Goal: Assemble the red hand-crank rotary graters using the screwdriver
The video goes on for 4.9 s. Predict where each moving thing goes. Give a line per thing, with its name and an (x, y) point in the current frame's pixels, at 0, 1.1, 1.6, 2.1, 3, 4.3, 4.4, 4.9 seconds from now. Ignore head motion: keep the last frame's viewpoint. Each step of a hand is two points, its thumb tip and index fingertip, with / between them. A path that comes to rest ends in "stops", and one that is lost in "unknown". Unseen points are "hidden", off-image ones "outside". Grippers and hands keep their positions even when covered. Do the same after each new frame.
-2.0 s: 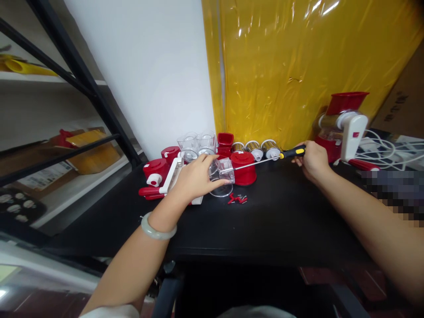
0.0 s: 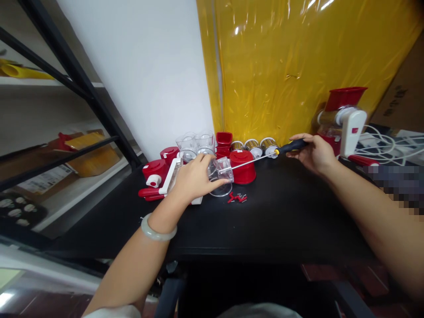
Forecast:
right hand: (302, 137)/(295, 139) (302, 131)/(292, 140) (297, 139)/(288, 144) (299, 142)/(291, 149) (288, 144)/(287, 151) (289, 145)/(288, 148) (289, 143)/(289, 151) (289, 147)/(288, 148)

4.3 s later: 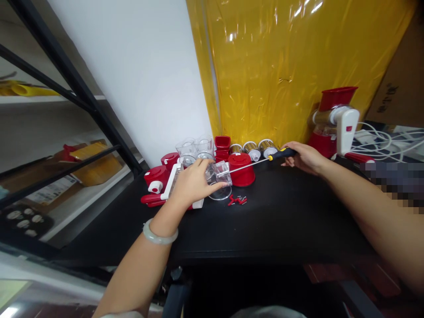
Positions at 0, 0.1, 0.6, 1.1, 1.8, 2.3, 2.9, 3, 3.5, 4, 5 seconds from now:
black and yellow screwdriver: (262, 161) (262, 161) (262, 160) (264, 162) (264, 161) (264, 160) (265, 159) (265, 159) (266, 158) (291, 143) (282, 158)
clear plastic grater housing: (217, 178) (217, 179) (216, 178) (217, 179) (216, 179) (217, 178) (217, 178) (217, 178) (218, 178) (217, 179) (204, 158)
left hand: (227, 184)/(215, 164) (227, 184)/(215, 164) (227, 183)/(215, 164) (228, 183)/(215, 163) (228, 184)/(215, 163) (228, 184)/(216, 163) (228, 184)/(216, 163) (228, 184)/(216, 163) (229, 185)/(216, 164) (227, 184)/(215, 163) (193, 156)/(187, 148)

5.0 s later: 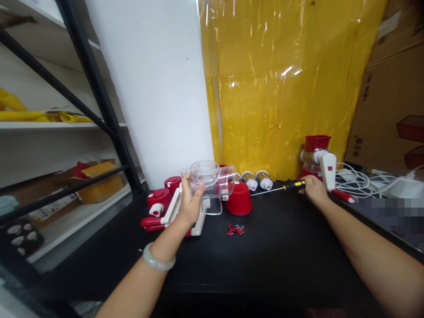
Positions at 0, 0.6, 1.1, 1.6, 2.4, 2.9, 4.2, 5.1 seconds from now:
clear plastic grater housing: (210, 185) (210, 186) (214, 184) (216, 181) (242, 166) (239, 173) stops
left hand: (201, 183)/(196, 175) (206, 181)/(200, 183) (201, 178)/(197, 180) (197, 177)/(202, 175) (240, 200)/(229, 172) (244, 202)/(228, 173) (245, 202)/(230, 176) (246, 202)/(231, 176)
right hand: (305, 178)/(301, 181) (296, 197)/(292, 190) (238, 207)/(241, 179) (224, 195)/(225, 174) (235, 152)/(242, 143) (230, 161)/(236, 149) (231, 159)/(234, 155) (230, 165)/(233, 158)

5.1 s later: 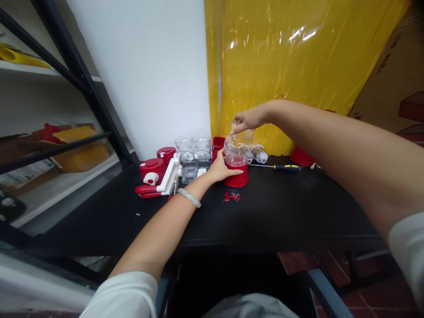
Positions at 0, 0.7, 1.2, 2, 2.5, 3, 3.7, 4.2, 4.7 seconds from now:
clear plastic grater housing: (238, 147) (239, 148) (239, 149) (238, 149) (239, 150) hidden hidden (284, 171) (277, 176)
left hand: (241, 173)/(227, 149) (242, 172)/(226, 149) (242, 172)/(227, 148) (241, 171)/(226, 147) (241, 172)/(228, 150) (242, 173)/(228, 152) (238, 172)/(229, 151) (231, 167)/(232, 163) (223, 162)/(229, 161)

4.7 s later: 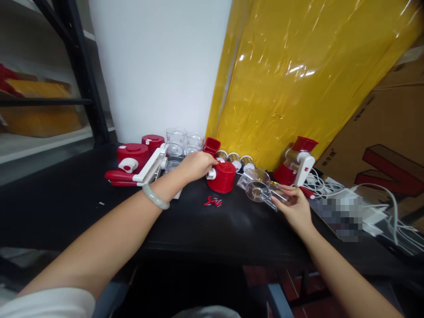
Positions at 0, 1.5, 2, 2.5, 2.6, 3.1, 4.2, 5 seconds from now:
black and yellow screwdriver: (276, 181) (276, 181) (276, 181) (276, 181) (276, 181) (276, 181) (298, 166) (276, 167)
clear plastic grater housing: (262, 189) (259, 190) (258, 182) (252, 187) (251, 187) (243, 180) stops
small metal screw: hidden hidden hidden hidden (224, 193) (221, 185) (221, 166) (220, 165)
left hand: (213, 164)/(219, 164) (218, 189)/(220, 189) (221, 196)/(220, 198) (222, 196)/(221, 197) (223, 194)/(222, 194) (221, 186)/(220, 184) (221, 166)/(219, 167) (221, 162)/(216, 170)
right hand: (273, 198)/(285, 194) (266, 208)/(272, 190) (251, 206)/(264, 195) (241, 214)/(253, 202) (243, 216)/(250, 202) (239, 203)/(250, 206) (325, 158)/(318, 166) (310, 162)/(298, 166)

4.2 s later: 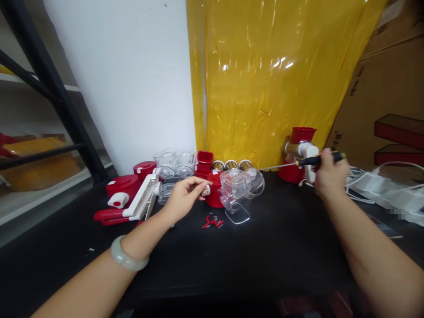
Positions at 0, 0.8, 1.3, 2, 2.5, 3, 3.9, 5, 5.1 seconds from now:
black and yellow screwdriver: (298, 163) (267, 174) (265, 176) (265, 174) (285, 158) (297, 153) (285, 165) hidden hidden
clear plastic grater housing: (240, 192) (240, 192) (240, 192) (240, 192) (239, 191) (228, 190) (217, 191) (213, 187) (213, 187)
small metal screw: (211, 183) (207, 184) (206, 184) (204, 183) (232, 155) (248, 146) (235, 171) hidden hidden
left hand: (209, 184)/(210, 185) (205, 181)/(205, 190) (205, 178)/(205, 191) (205, 179)/(202, 190) (242, 219)/(218, 176) (233, 201)/(219, 176) (222, 205)/(210, 165) (220, 198)/(203, 162) (219, 198)/(203, 162)
right hand: (326, 148)/(323, 158) (306, 160)/(295, 166) (301, 165)/(294, 166) (297, 168)/(302, 163) (319, 152)/(320, 151) (329, 150)/(326, 150) (312, 154)/(313, 153) unknown

